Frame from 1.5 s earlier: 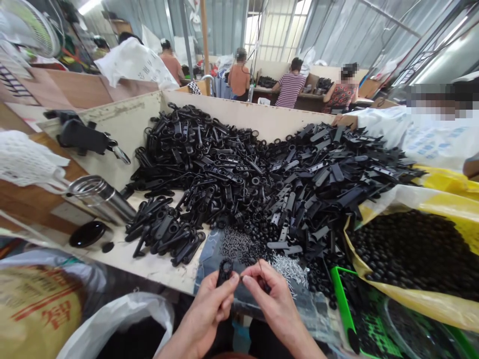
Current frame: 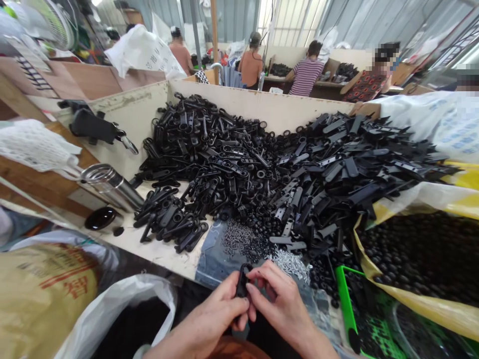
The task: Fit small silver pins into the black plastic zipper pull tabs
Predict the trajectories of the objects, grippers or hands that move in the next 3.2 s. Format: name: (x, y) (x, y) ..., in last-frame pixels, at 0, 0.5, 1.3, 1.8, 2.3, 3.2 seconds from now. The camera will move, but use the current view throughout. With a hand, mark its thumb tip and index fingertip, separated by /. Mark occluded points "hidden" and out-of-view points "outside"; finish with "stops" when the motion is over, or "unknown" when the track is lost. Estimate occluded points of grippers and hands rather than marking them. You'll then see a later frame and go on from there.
black plastic pull tab with ring end: (242, 281) (243, 280) (235, 274) (235, 274) (236, 274) (218, 254)
thin metal pin tool: (271, 278) (264, 284) (246, 283) (243, 281) hidden hidden
left hand: (249, 303)/(246, 274) (248, 298)/(252, 290) (244, 274)/(244, 279) (241, 275)/(243, 278) (240, 277)/(241, 276) (228, 255)/(226, 252)
right hand: (252, 283)/(248, 283) (250, 280)/(249, 287) (260, 290)/(246, 286) (255, 290)/(242, 280) (254, 292)/(242, 279) (284, 258)/(280, 247)

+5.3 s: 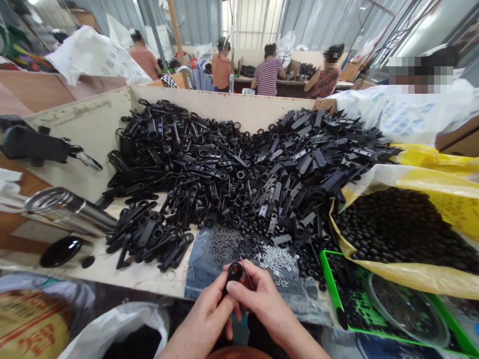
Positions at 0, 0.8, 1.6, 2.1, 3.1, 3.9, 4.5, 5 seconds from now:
black plastic pull tab with ring end: (233, 277) (200, 273) hidden hidden hidden hidden hidden hidden
black plastic pull tab with ring end: hidden hidden hidden (230, 273) (214, 278) (226, 283) (227, 297) (232, 311)
thin metal pin tool: (246, 273) hidden (203, 181) (232, 314) (240, 218) hidden hidden hidden
left hand: (238, 288)/(241, 272) (194, 285)/(201, 265) (164, 232)/(158, 218) (237, 259)/(237, 256) (218, 256)/(226, 256) (236, 288)/(241, 273) (242, 298)/(247, 298) (239, 317)/(247, 328)
right hand: (229, 281)/(225, 272) (201, 278)/(204, 273) (200, 190)/(199, 189) (230, 309)/(229, 301) (241, 219)/(238, 220) (240, 275)/(229, 273) (242, 291)/(234, 297) (246, 306)/(229, 293)

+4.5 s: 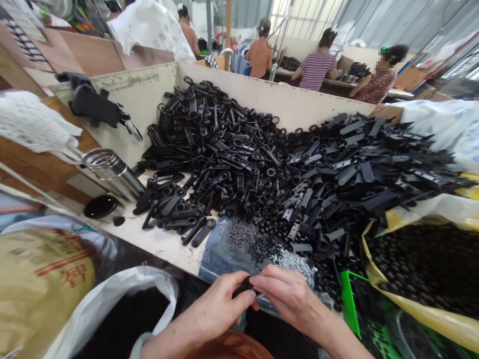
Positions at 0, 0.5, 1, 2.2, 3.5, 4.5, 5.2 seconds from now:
black plastic pull tab with ring end: (243, 287) (247, 301) (243, 279) (238, 280) (226, 262) hidden hidden
thin metal pin tool: hidden hidden (276, 274) hidden (267, 262) hidden hidden
left hand: (259, 292)/(261, 293) (253, 309)/(259, 322) (246, 290)/(251, 263) (251, 292)/(242, 276) (247, 262)/(238, 268) unknown
right hand: (262, 286)/(250, 289) (262, 302)/(246, 284) (257, 270)/(252, 264) (246, 270)/(239, 263) (269, 267)/(262, 272) unknown

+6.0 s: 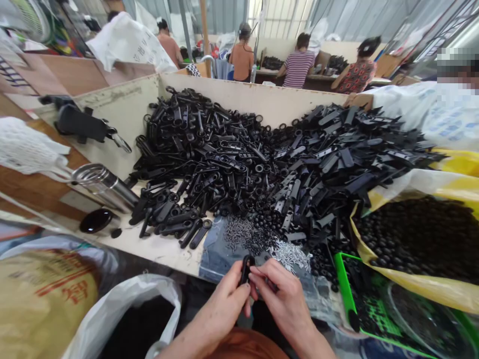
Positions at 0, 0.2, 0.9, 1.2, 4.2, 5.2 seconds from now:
black plastic pull tab with ring end: (245, 271) (245, 271) (237, 268) (237, 270) (247, 247) (239, 263)
thin metal pin tool: hidden hidden (249, 282) (248, 275) hidden (266, 263)
left hand: (251, 285)/(254, 276) (253, 283)/(255, 280) (247, 269)/(246, 277) (246, 268)/(247, 271) unknown
right hand: (255, 272)/(253, 286) (253, 271)/(253, 288) (255, 284)/(242, 271) (263, 283)/(248, 279) (245, 254)/(240, 253) (245, 269)/(243, 272)

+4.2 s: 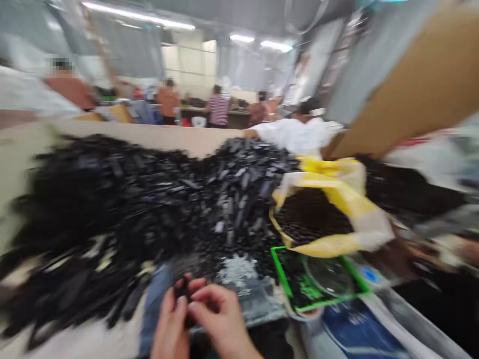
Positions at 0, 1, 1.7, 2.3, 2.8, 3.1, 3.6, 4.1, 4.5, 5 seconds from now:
black plastic pull tab with ring end: (182, 294) (178, 319) (163, 325) (119, 351) hidden hidden hidden hidden hidden hidden
black plastic pull tab with ring end: hidden hidden hidden hidden hidden hidden hidden (169, 216) (184, 311) (185, 346)
thin metal pin tool: hidden (208, 300) hidden hidden hidden (190, 234) (205, 241) (226, 252) hidden hidden
small black plastic insert: hidden hidden hidden hidden hidden hidden hidden (211, 261) (200, 294) (193, 327)
right hand: (178, 305)/(177, 305) (184, 322)/(187, 326) (183, 314)/(192, 310) outside (181, 250)/(182, 245) (186, 245)/(188, 247) (208, 249)/(203, 250) (217, 256)/(209, 256) (209, 291)/(196, 286) (203, 320)/(194, 323)

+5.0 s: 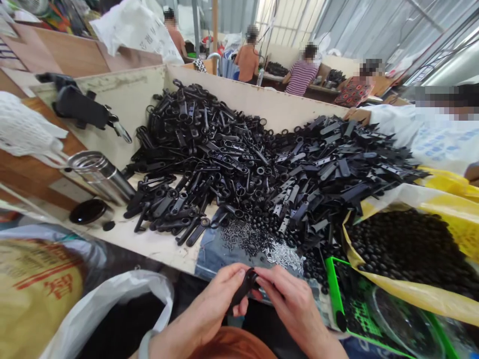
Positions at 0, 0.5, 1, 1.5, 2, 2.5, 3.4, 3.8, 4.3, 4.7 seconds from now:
black plastic pull tab with ring end: (244, 286) (243, 287) (248, 289) (231, 283) (231, 288) (243, 292) (238, 262) (245, 256) (248, 266) (250, 270)
thin metal pin tool: hidden hidden (264, 283) hidden hidden hidden hidden hidden (273, 261) (251, 249)
right hand: (265, 278)/(253, 275) (262, 289)/(250, 281) (254, 289)/(246, 281) (242, 272)/(234, 269) (239, 286)/(233, 278) (249, 290)/(242, 288) (264, 264)/(260, 267) (258, 263)/(253, 267) (264, 255)/(260, 260) (256, 252)/(253, 260)

